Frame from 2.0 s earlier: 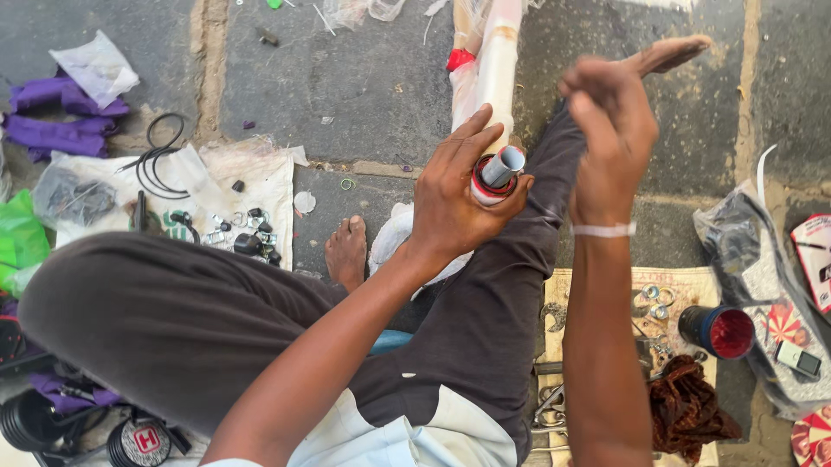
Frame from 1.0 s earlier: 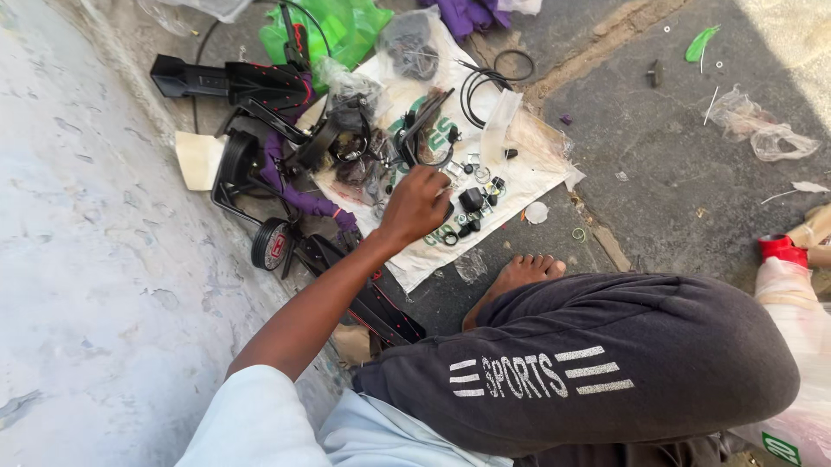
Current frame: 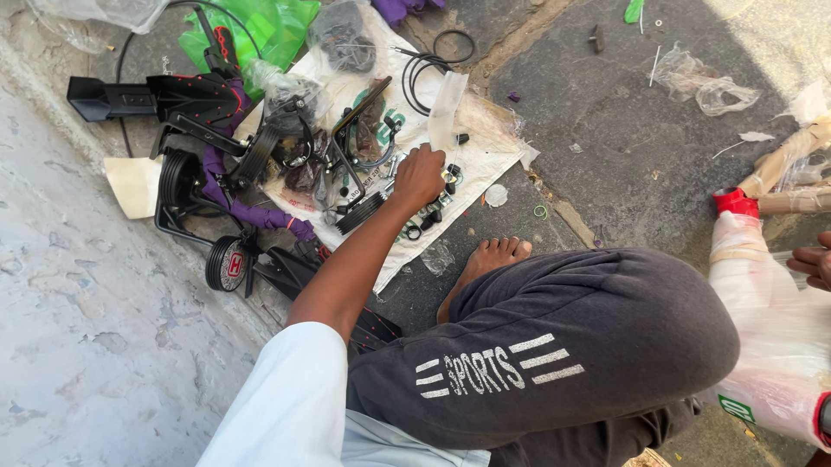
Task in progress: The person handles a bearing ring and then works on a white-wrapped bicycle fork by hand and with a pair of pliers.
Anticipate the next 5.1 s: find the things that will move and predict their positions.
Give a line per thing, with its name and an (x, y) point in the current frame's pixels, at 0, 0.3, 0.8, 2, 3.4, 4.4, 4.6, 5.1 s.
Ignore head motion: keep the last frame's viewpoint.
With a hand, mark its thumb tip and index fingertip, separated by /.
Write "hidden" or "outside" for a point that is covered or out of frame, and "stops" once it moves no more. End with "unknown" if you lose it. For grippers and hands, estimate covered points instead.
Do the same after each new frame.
metal ball bearing ring: (451, 175) (466, 199) (532, 298) outside outside outside outside outside
left hand: (432, 174)/(435, 169) (437, 168)/(434, 164) (475, 275)/(486, 267) outside outside (543, 453)/outside (547, 449)/outside (553, 458)/outside
right hand: (812, 252)/(805, 241) (830, 251)/(824, 241) outside outside outside outside outside outside

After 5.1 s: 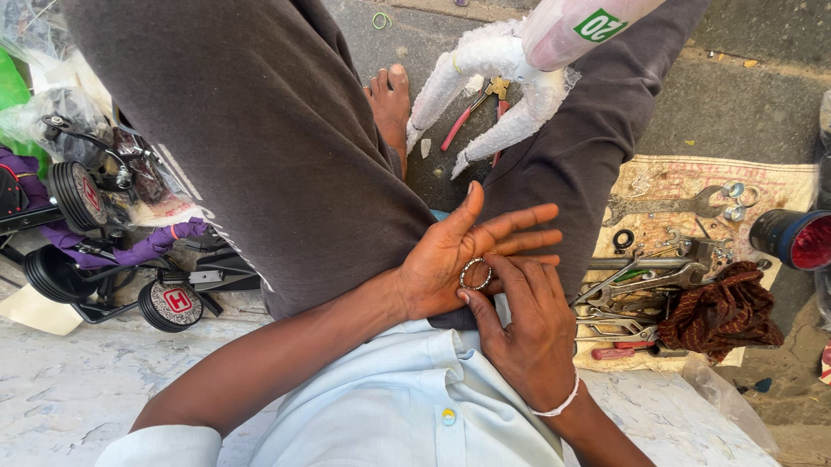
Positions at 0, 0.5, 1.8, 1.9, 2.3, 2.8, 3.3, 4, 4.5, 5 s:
metal ball bearing ring: (475, 274) (469, 287) (512, 259) (511, 259) (472, 266) (467, 265) (467, 266) (513, 270) (582, 207) hidden
left hand: (470, 182)/(553, 215) (470, 183)/(559, 234) (499, 242)/(504, 253) (501, 244)/(507, 253) (470, 197)/(523, 243) (473, 200)/(522, 252) (469, 201)/(521, 250) (451, 166)/(527, 214) outside (235, 104)/(227, 83)
right hand: (463, 295)/(490, 254) (471, 288)/(482, 260) (498, 279)/(527, 235) (493, 279)/(526, 233) (456, 283)/(484, 243) (453, 278)/(475, 245) (452, 275)/(475, 244) (493, 275)/(511, 227) outside outside

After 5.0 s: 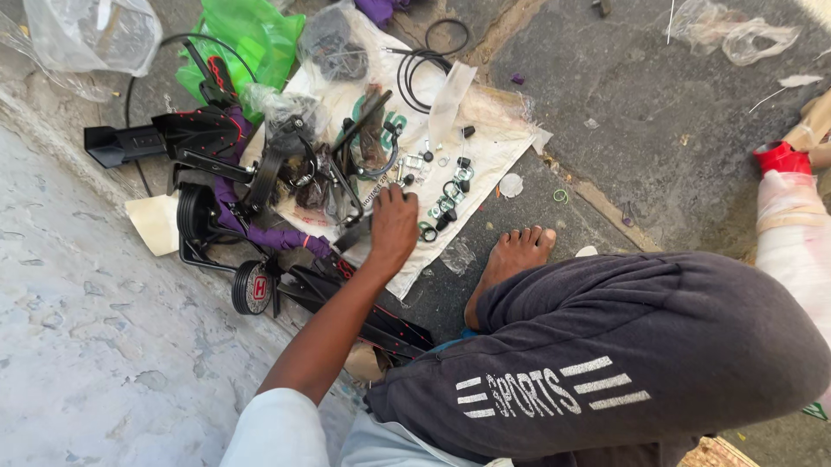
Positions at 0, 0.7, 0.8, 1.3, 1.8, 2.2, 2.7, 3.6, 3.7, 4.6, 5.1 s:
left hand: (403, 214)/(408, 197) (427, 220)/(433, 208) (427, 222)/(432, 212) (433, 217)/(430, 210) outside outside outside outside outside outside outside
right hand: (700, 172)/(741, 134) (717, 157)/(760, 118) (719, 168)/(762, 129) (735, 316)/(802, 286) outside outside outside outside outside outside outside

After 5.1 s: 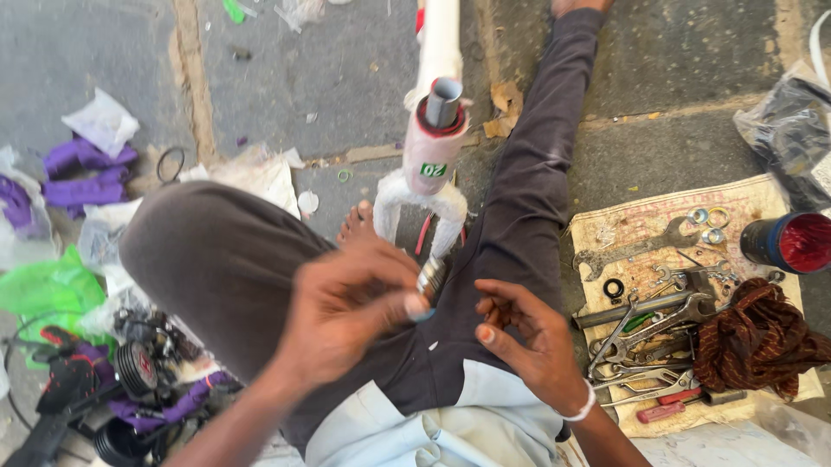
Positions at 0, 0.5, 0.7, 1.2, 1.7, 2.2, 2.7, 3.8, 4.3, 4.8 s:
metal ball bearing ring: (430, 279) (474, 77) (466, 91) (464, 103) (466, 104) (468, 118) (465, 116) (440, 131) (443, 121) (443, 121)
left hand: (421, 299)/(422, 289) (434, 106)/(452, 95) (431, 126)/(459, 103) (434, 139)/(460, 101) (439, 137)/(464, 105) (446, 140)/(464, 114) (415, 105)/(426, 79) (410, 147)/(431, 84) (408, 137)/(403, 65) (368, 59)/(351, 24)
right hand: (480, 333)/(480, 287) (465, 311)/(473, 284) (463, 310)/(471, 284) (462, 312)/(467, 287) (461, 312)/(466, 288) (462, 311)/(466, 287) (474, 281)/(483, 248) (469, 186)/(459, 157) (590, 196)/(605, 168) (610, 300)/(629, 293)

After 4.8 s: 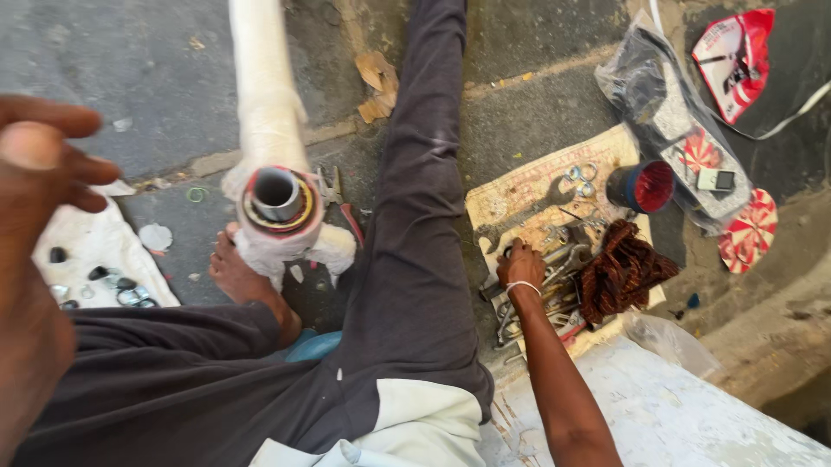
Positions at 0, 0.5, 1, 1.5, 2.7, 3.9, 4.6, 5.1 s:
black threaded headset ring: (509, 253) (410, 156) (208, 174) (245, 160) (277, 149) (296, 140) (287, 148) (262, 168)
left hand: (80, 134)/(21, 71) (16, 100)/outside outside outside (115, 82)/(146, 107) (99, 79)/(112, 81) (101, 79)/(113, 77) (91, 77)/(104, 79)
right hand: (502, 262)/(517, 252) (445, 191)/(424, 135) (301, 196)/(242, 129) (316, 193)/(251, 57) (335, 184)/(293, 111) (342, 180)/(292, 105) (312, 189)/(292, 124) (272, 207)/(152, 28)

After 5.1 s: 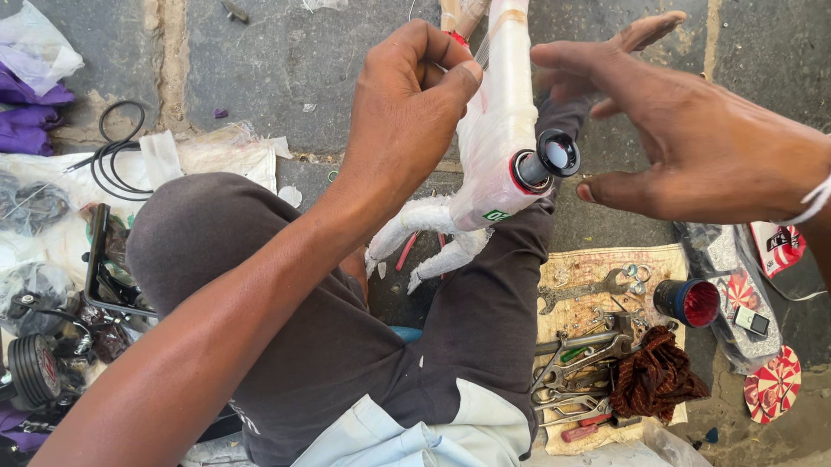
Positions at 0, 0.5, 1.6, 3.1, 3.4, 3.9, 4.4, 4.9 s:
black threaded headset ring: (558, 153) (553, 154) (546, 155) (560, 159) (578, 163) (573, 162) (566, 167) (572, 169)
left hand: (470, 70)/(463, 73) (419, 87)/(442, 42) (448, 44)/(443, 50) (453, 37)/(445, 43) (583, 120)/(561, 89) (545, 162)/(563, 171) (569, 177)/(568, 157) (582, 176)/(580, 152)
right hand: (555, 178)/(535, 58) (563, 123)/(579, 82) (556, 120)/(573, 69) (541, 169)/(545, 75) (679, 81)/(671, 81) (486, 226)/(487, 222) (475, 223)/(475, 218) (473, 224)/(473, 217)

